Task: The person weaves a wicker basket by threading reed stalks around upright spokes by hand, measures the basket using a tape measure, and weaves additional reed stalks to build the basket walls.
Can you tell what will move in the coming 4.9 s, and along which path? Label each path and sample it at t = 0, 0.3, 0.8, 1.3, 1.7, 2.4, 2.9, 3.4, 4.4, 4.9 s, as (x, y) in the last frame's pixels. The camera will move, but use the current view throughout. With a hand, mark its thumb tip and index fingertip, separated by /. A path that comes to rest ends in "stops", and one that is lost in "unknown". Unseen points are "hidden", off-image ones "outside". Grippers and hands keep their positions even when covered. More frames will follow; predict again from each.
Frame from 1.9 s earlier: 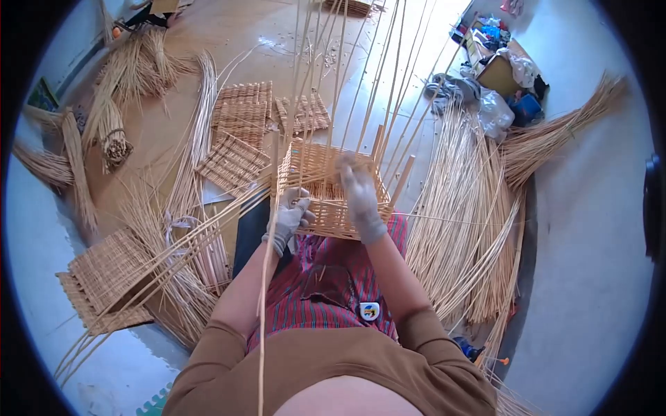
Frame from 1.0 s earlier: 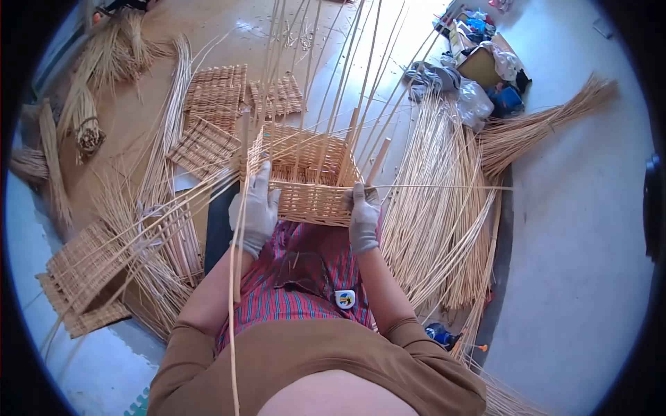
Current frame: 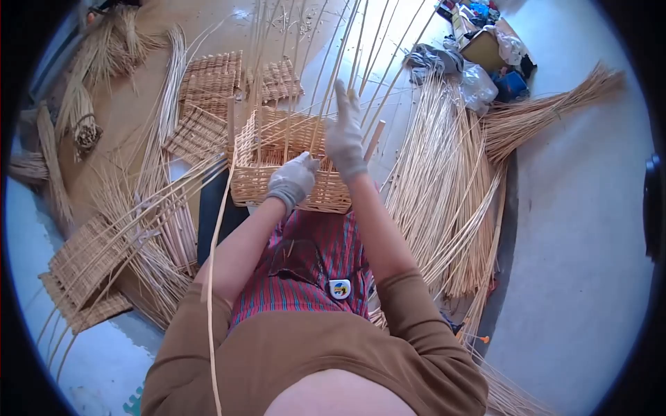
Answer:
thin weaving reed: hidden hidden (225, 223) (392, 183) (411, 182) (279, 50) (374, 156) (416, 155) (426, 159) (360, 170)
left hand: (313, 161)/(309, 157) (318, 165)/(310, 166) (217, 199)/(217, 193) (190, 178)/(203, 169) (257, 169)/(236, 151) (245, 163)/(236, 151) (287, 164)/(288, 162) (309, 151)/(287, 142) (354, 187)/(358, 148) (336, 172)/(337, 156)
right hand: (338, 118)/(346, 90) (361, 190)/(374, 174) (233, 240)/(222, 224) (325, 168)/(310, 183) (322, 166)/(321, 160) (276, 91)/(293, 59) (343, 158)/(343, 154) (373, 168)/(373, 161) (419, 160)/(416, 151) (364, 160)/(369, 144)

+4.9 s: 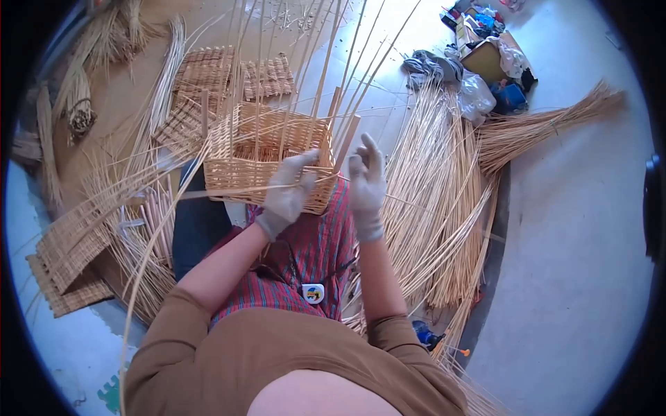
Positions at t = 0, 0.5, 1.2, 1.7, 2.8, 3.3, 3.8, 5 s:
wicker basket: (271, 158) (274, 156) (281, 161) (284, 163) (278, 159) (271, 158) (270, 158) (261, 154)
left hand: (312, 173)/(315, 156) (365, 159)/(353, 120) (211, 183)/(205, 172) (216, 180)/(217, 157) (226, 181)/(222, 162) (250, 156)/(243, 143) (280, 181)/(300, 161) (221, 167)/(219, 141)
right hand: (342, 162)/(349, 146) (334, 157)/(342, 159) (239, 132)/(272, 129) (241, 110)/(292, 130) (313, 175)/(307, 172) (302, 134)/(312, 119) (365, 183)/(379, 165) (287, 183)/(282, 185)

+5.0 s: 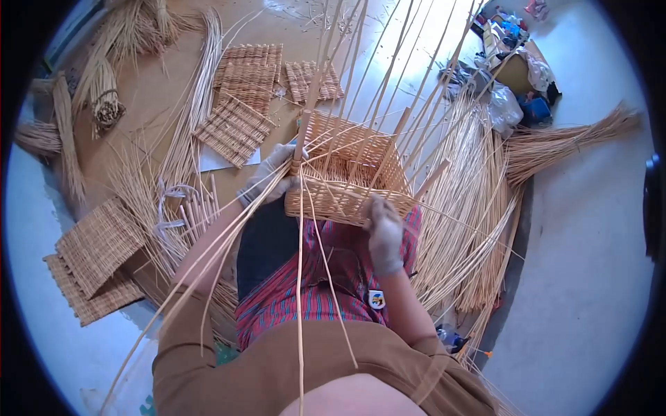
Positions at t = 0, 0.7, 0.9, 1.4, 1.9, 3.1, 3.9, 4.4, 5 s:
wicker basket: (349, 172) (353, 173) (356, 175) (362, 179) (362, 175) (363, 180) (356, 177) stops
left hand: (304, 181)/(304, 155) (301, 173)/(292, 154) (341, 185)/(343, 173) (372, 166)/(351, 150) (380, 201)/(404, 180) (301, 194)/(292, 166) (332, 169)/(327, 142) (358, 196)/(381, 179) (279, 195)/(279, 187)
right hand: (373, 202)/(366, 202) (396, 202)/(393, 195) (401, 198)/(400, 193) (426, 192)/(429, 184) (443, 152)/(468, 135) (355, 144)/(360, 128) (403, 171)/(416, 159) (431, 202)/(433, 190) (295, 231)/(291, 211)

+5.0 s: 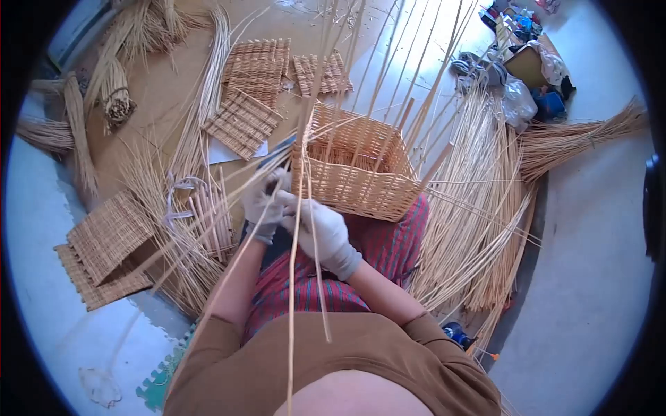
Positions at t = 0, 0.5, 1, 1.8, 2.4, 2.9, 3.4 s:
wicker basket: (354, 164) (351, 159) (347, 159) (367, 163) stops
left hand: (278, 183)/(277, 176) (301, 162)/(307, 144) (302, 157)/(297, 137) (378, 176)/(391, 147) (407, 194)/(426, 164) (388, 180)/(394, 166) (423, 178)/(428, 155)
right hand: (290, 218)/(285, 199) (350, 203)/(349, 191) (391, 144)/(397, 130) (432, 175)/(443, 165) (469, 181)/(473, 170) (420, 169)/(426, 158) (418, 166)/(426, 167)

